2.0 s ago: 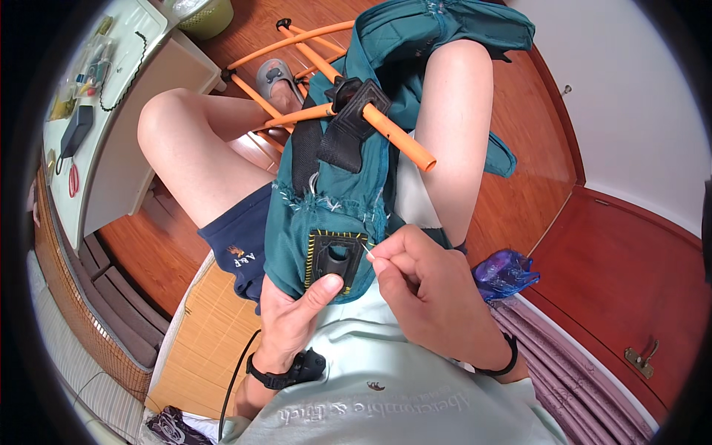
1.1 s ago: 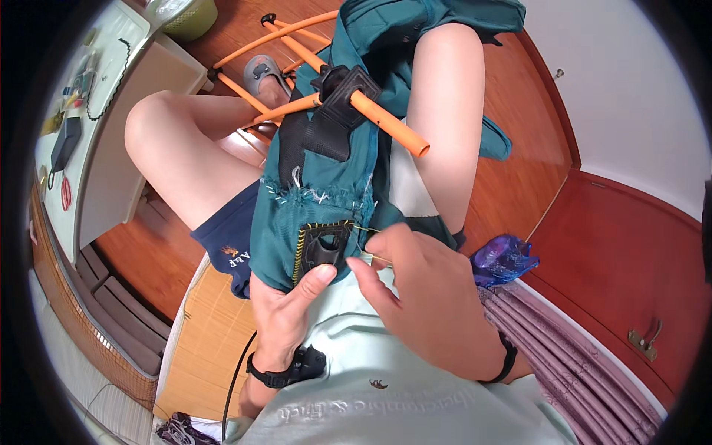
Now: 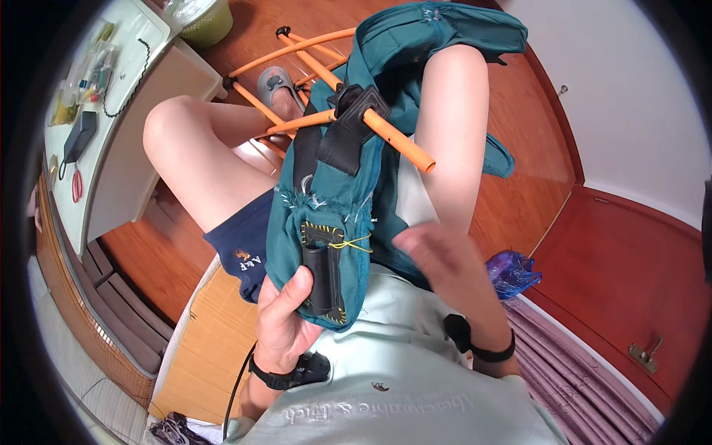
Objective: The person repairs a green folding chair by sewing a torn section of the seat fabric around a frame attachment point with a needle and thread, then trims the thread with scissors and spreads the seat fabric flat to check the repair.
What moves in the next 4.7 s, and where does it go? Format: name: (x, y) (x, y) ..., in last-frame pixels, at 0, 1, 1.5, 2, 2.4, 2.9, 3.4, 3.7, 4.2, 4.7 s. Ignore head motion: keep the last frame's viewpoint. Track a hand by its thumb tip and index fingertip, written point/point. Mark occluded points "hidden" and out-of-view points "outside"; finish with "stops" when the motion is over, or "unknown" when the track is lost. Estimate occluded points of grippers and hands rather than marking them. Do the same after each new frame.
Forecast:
sewing needle with yellow thread: (356, 241) (362, 233) (517, 214) (531, 218) (405, 247) (391, 245) stops
left hand: (294, 265)/(310, 227) (289, 265)/(308, 230) (293, 269)/(309, 224) (312, 275)/(319, 230) (339, 280)/(325, 229) (341, 282)/(328, 231) unknown
right hand: (407, 249)/(402, 238) (359, 227)/(343, 221) (540, 202)/(535, 196) (535, 210)/(541, 211) (414, 236)/(410, 238) (381, 247)/(379, 249) (383, 244)/(378, 244) stops

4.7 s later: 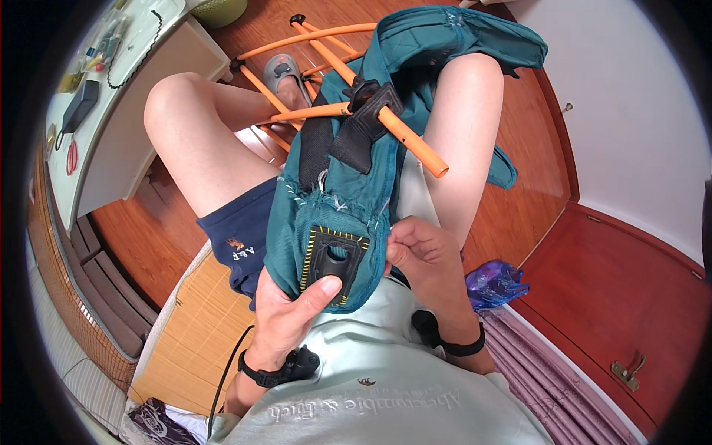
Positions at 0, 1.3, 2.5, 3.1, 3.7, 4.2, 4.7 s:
green folding chair with orange frame: (352, 166) (353, 164) (355, 159) (373, 151) stops
sewing needle with yellow thread: (388, 243) (385, 245) (602, 240) (574, 250) (413, 260) (421, 248) (392, 238)
left hand: (336, 277)/(328, 225) (340, 272)/(326, 222) (330, 282)/(323, 222) (350, 296)/(350, 237) (365, 280)/(350, 220) (350, 276)/(342, 224) (377, 267)/(359, 220)
right hand: (383, 243)/(382, 244) (385, 247)/(392, 209) (605, 239)/(603, 242) (584, 241)/(580, 244) (422, 268)/(422, 262) (430, 256)/(426, 254) (397, 248)/(400, 247)

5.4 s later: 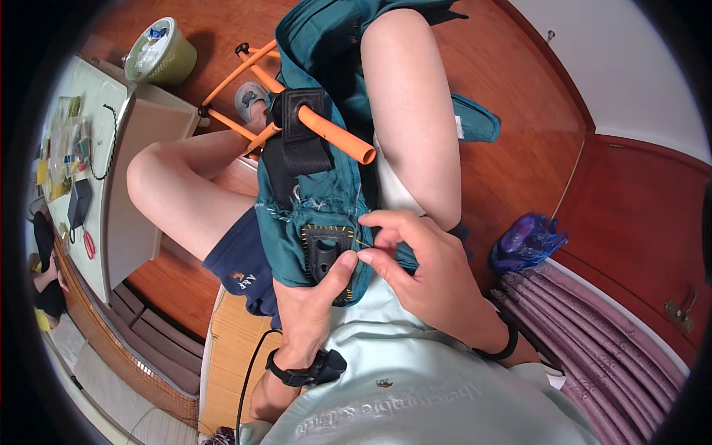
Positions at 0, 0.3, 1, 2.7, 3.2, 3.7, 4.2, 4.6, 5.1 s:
green folding chair with orange frame: (319, 154) (316, 157) (311, 162) (307, 166) (308, 166) (306, 166) (310, 162) stops
sewing needle with yellow thread: (359, 247) (370, 249) (364, 261) (344, 259) (345, 222) (344, 255) (357, 245) (349, 245) (344, 242)
left hand: (351, 253)/(320, 217) (350, 250)/(320, 217) (347, 251)/(321, 219) (342, 253)/(320, 224) (342, 257)/(320, 227) (339, 255)/(314, 220) (314, 254)/(335, 227) (315, 252)/(329, 226) (294, 263)/(312, 233)
right hand: (371, 254)/(370, 222) (386, 252)/(387, 246) (388, 266)/(381, 264) (368, 269)/(353, 263) (368, 218)/(362, 213) (368, 262)/(354, 255) (373, 258)/(368, 239) (356, 254)/(363, 243) (352, 251)/(359, 245)

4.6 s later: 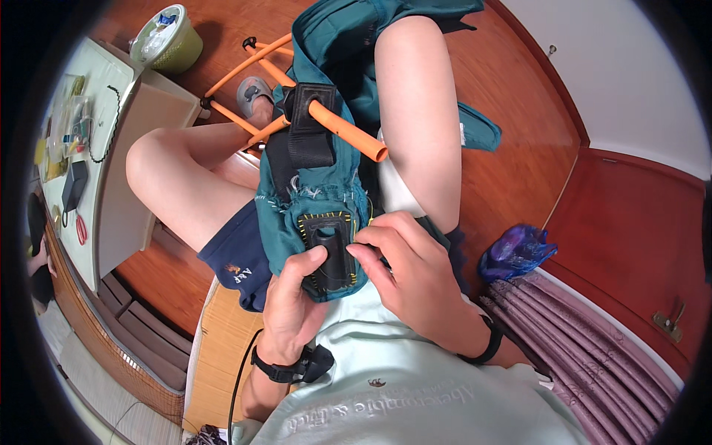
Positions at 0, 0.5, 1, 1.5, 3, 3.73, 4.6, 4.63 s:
sewing needle with yellow thread: (353, 241) (347, 239) (345, 238) (364, 218) (364, 225) stops
left hand: (317, 248)/(331, 223) (296, 258)/(313, 230) (335, 234)/(309, 194) (333, 227)/(307, 187) (352, 226)/(329, 189) (348, 235)/(316, 190) (350, 226)/(321, 181) (348, 226)/(321, 182)
right hand: (359, 251)/(367, 240) (354, 248)/(362, 242) (351, 248)/(356, 242) (360, 227)/(372, 221) (370, 231)/(366, 209) (365, 237)/(367, 219) (366, 248)/(378, 225) (369, 246)/(380, 220)

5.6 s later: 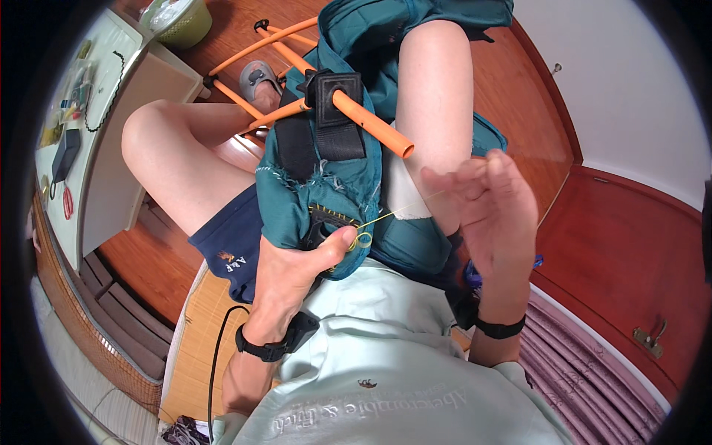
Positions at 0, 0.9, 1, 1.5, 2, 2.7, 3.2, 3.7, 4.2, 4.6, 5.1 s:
sewing needle with yellow thread: (456, 184) (537, 193) (532, 194) (550, 196) (462, 253) (377, 241) (369, 233) (378, 231) (384, 228) (361, 226) (356, 226)
left hand: (354, 228)/(327, 183) (346, 226)/(311, 170) (345, 227)/(312, 172) (348, 239)/(320, 181) (349, 240)/(332, 194) (353, 239)/(335, 199) (355, 240)/(337, 206) (354, 238)/(337, 205) (352, 237)/(334, 197) (353, 238)/(337, 203) (356, 238)/(343, 206)
right hand: (503, 157)/(481, 165) (546, 191)/(534, 179) (538, 194)/(528, 176) (559, 194)/(550, 185) (474, 228)/(470, 218) (391, 248)/(393, 243) (382, 238)/(387, 235) (394, 232)/(396, 230) (401, 228)/(405, 227) (377, 218)/(381, 214) (372, 233)/(372, 216)

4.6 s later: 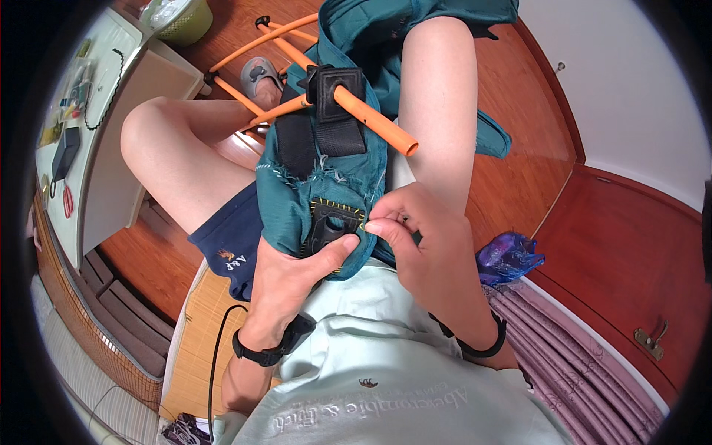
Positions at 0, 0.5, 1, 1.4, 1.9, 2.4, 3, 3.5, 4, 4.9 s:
sewing needle with yellow thread: (364, 225) (358, 224) (527, 180) (582, 203) (393, 209) (387, 216) (376, 221) (366, 213) (378, 218) (468, 233)
left hand: (355, 237)/(339, 201) (359, 237)/(346, 204) (353, 237)/(339, 202) (359, 239)/(346, 200) (355, 242)/(337, 192) (358, 237)/(344, 197) (359, 238)/(347, 207) (356, 243)/(342, 199) (365, 242)/(349, 204) (340, 251)/(326, 198)
right hand: (380, 216)/(384, 213) (375, 231)/(375, 214) (521, 209)/(498, 175) (583, 201)/(573, 184) (419, 219)/(410, 210) (412, 216)/(404, 212) (383, 221)/(391, 210) (386, 222)/(383, 211) (393, 219)/(396, 213) (481, 209)/(479, 205)

